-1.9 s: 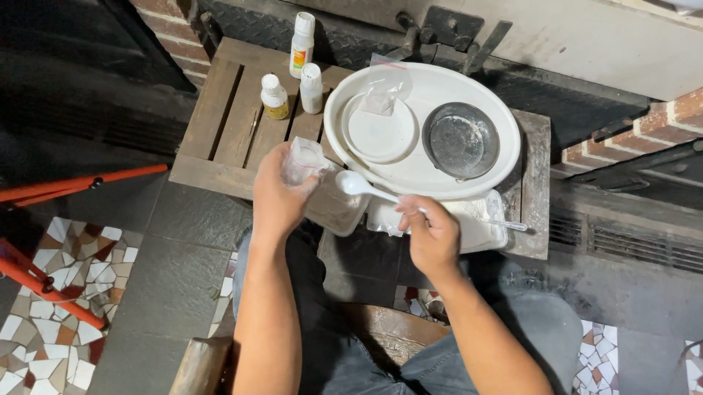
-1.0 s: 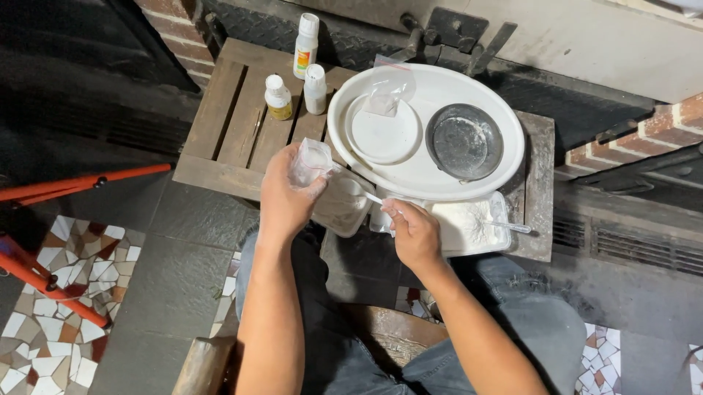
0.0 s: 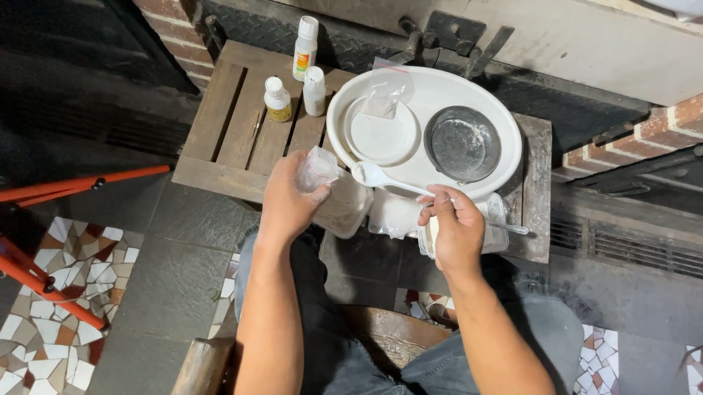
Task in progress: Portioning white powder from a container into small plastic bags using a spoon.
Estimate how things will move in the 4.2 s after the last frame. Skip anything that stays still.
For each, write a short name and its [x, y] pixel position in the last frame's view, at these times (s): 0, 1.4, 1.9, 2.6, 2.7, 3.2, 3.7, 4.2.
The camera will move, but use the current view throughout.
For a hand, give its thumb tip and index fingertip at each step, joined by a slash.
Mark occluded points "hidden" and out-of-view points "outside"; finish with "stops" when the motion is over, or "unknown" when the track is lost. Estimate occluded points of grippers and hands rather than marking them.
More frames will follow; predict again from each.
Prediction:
white plastic spoon: [402, 185] [362, 212] [373, 204] [351, 204] [353, 202] [357, 197] [370, 199] [371, 203]
left hand: [330, 186]/[310, 154] [332, 172]/[305, 146] stops
right hand: [443, 192]/[432, 186] [379, 215]/[372, 215] [389, 208]/[383, 207] [364, 214]/[361, 208] [368, 209]/[364, 204] [371, 208]/[366, 202] [390, 202]/[379, 195] [385, 204]/[375, 203]

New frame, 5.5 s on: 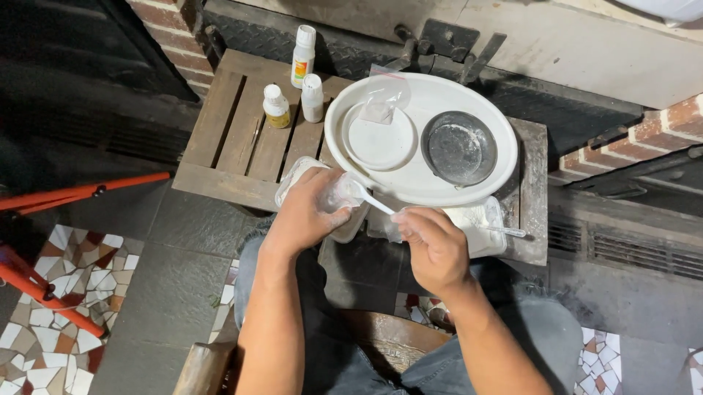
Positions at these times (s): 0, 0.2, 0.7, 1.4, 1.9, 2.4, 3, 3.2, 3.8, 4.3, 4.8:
small clear zip bag: [343, 192] [342, 192] [306, 166] [302, 163] [303, 162] [305, 161] [336, 182] [340, 186] [330, 180] [315, 169] [318, 171]
white plastic spoon: [378, 204] [373, 205] [403, 190] [366, 214] [375, 204] [378, 205] [408, 189] [402, 192] [394, 194] [373, 207] [371, 208]
left hand: [350, 212]/[345, 174] [348, 210]/[343, 172] [321, 173]/[305, 145] [319, 170]/[298, 147] [324, 166]/[301, 149] [327, 168]/[303, 151] [345, 200]/[330, 165] [349, 205]/[336, 167] [342, 195]/[324, 162] [332, 182]/[307, 154] [332, 185]/[310, 154]
right hand: [401, 220]/[394, 217] [403, 224]/[394, 224] [441, 199]/[431, 199] [383, 215]/[378, 216] [391, 210]/[386, 207] [402, 206]/[392, 206] [456, 198]/[444, 193] [442, 200]/[432, 197] [432, 213]/[418, 214] [392, 210]/[386, 208] [385, 211]/[380, 210]

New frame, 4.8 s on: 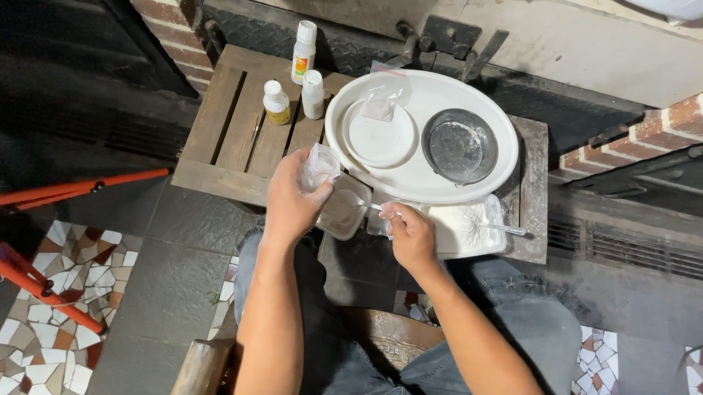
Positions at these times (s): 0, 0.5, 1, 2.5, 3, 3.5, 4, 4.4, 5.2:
small clear zip bag: [320, 168] [320, 171] [344, 190] [308, 161] [318, 171] [346, 193] [322, 173] [325, 174] [325, 180]
white plastic spoon: [372, 205] [390, 193] [389, 193] [372, 204] [403, 187] [371, 205] [387, 195] [377, 201] [404, 191]
left hand: [333, 182]/[312, 151] [331, 185]/[311, 155] [350, 208]/[342, 171] [331, 171]/[307, 151] [329, 186]/[305, 158] [352, 210]/[345, 173] [333, 189]/[315, 158] [335, 190]/[317, 157] [332, 195]/[318, 164]
right hand: [386, 209]/[381, 208] [425, 198]/[414, 193] [424, 201]/[413, 201] [390, 209]/[381, 205] [445, 195]/[433, 189] [398, 216]/[391, 217] [408, 203]/[401, 205] [387, 209]/[385, 207] [440, 196]/[429, 191]

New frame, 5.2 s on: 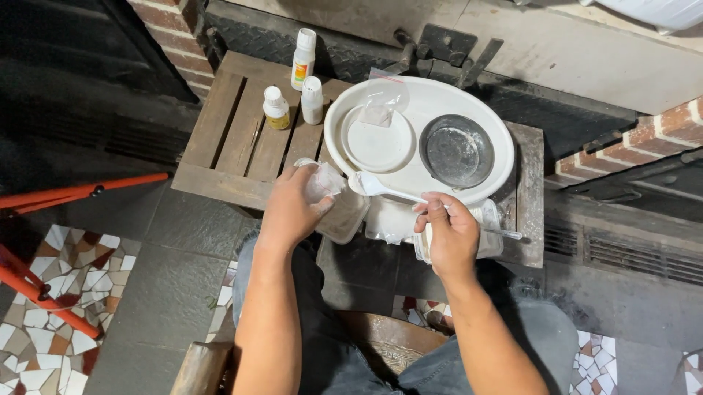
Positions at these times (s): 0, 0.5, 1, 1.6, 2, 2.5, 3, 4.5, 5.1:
small clear zip bag: [324, 183] [344, 196] [313, 169] [305, 163] [306, 162] [309, 165] [312, 169] stops
white plastic spoon: [401, 194] [370, 211] [394, 195] [370, 210] [370, 207] [372, 210] [386, 198] [365, 217] [370, 210]
left hand: [330, 198]/[317, 167] [348, 211]/[343, 176] [332, 179]/[309, 152] [329, 170]/[305, 148] [331, 170]/[305, 148] [334, 175]/[311, 152] [334, 181]/[310, 154] [334, 181]/[308, 153] [331, 187]/[308, 155]
right hand: [437, 200]/[426, 195] [389, 224]/[379, 225] [431, 206]/[421, 201] [383, 215]/[378, 211] [384, 215]/[379, 210] [386, 213]/[379, 210] [416, 205]/[408, 198] [380, 221]/[375, 218] [383, 216]/[378, 212]

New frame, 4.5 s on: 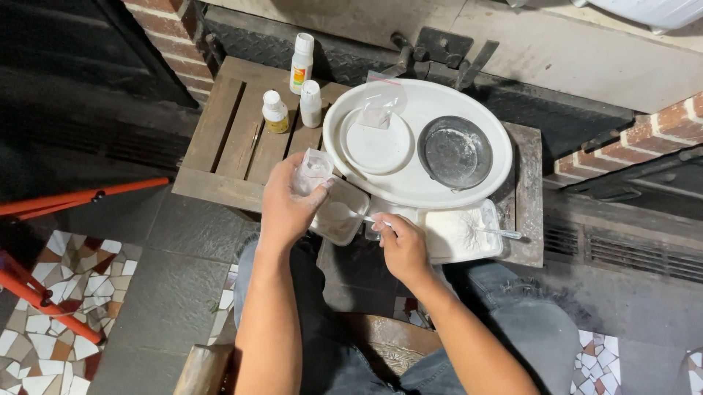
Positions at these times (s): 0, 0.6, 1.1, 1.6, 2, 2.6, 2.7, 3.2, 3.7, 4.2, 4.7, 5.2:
small clear zip bag: [313, 172] [311, 174] [313, 177] [322, 184] [338, 197] [316, 177] [318, 177] [315, 176] [316, 176] [318, 180] [342, 197] [311, 172]
white plastic spoon: [364, 218] [369, 212] [373, 210] [395, 196] [378, 204] [376, 210] [372, 218] [375, 208] [375, 209] [393, 196] [375, 208] [394, 196]
left hand: [332, 183]/[306, 156] [329, 189]/[306, 158] [334, 193]/[313, 161] [328, 199]/[311, 169] [346, 214]/[338, 180] [336, 186]/[314, 158] [334, 187]/[315, 158] [335, 185]/[312, 158] [335, 186]/[312, 158] [333, 193]/[314, 162] [352, 216]/[343, 177] [337, 183]/[306, 154]
right hand: [379, 222]/[374, 220] [382, 217]/[376, 213] [392, 213]/[385, 211] [430, 203]/[421, 196] [401, 215]/[392, 218] [396, 215]/[390, 215] [383, 219]/[379, 220] [386, 213]/[383, 210] [387, 212]/[384, 210] [428, 201]/[419, 196] [396, 220]/[388, 220] [420, 210]/[414, 207]

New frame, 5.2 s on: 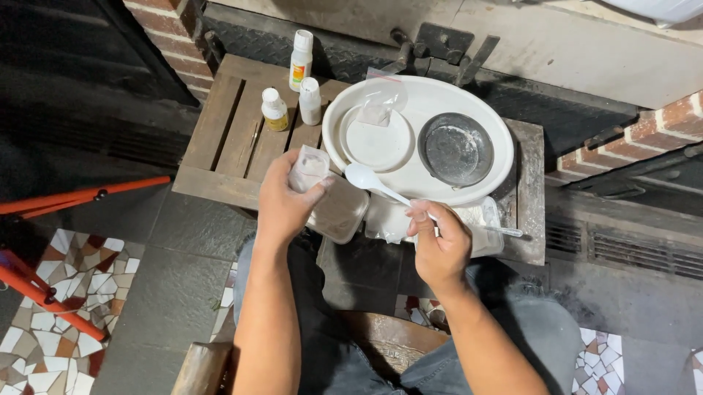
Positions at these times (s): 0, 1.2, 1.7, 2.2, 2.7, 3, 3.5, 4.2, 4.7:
small clear zip bag: [309, 169] [304, 167] [327, 184] [327, 185] [271, 157] stops
white plastic spoon: [392, 193] [376, 202] [397, 191] [384, 197] [332, 187] [320, 188] [316, 198] [324, 217] [339, 188]
left hand: [335, 180]/[304, 151] [334, 179]/[303, 150] [340, 203]/[323, 165] [343, 203]/[327, 164] [299, 161]/[261, 140] [301, 160]/[264, 141] [299, 159]/[262, 141] [303, 160]/[268, 141] [304, 159]/[270, 141]
right hand: [419, 207]/[413, 204] [400, 207]/[389, 203] [435, 201]/[426, 194] [422, 219]/[410, 216] [348, 197]/[339, 191] [331, 192]/[334, 204] [327, 202]/[334, 217] [334, 223]/[336, 234] [355, 195]/[347, 197]

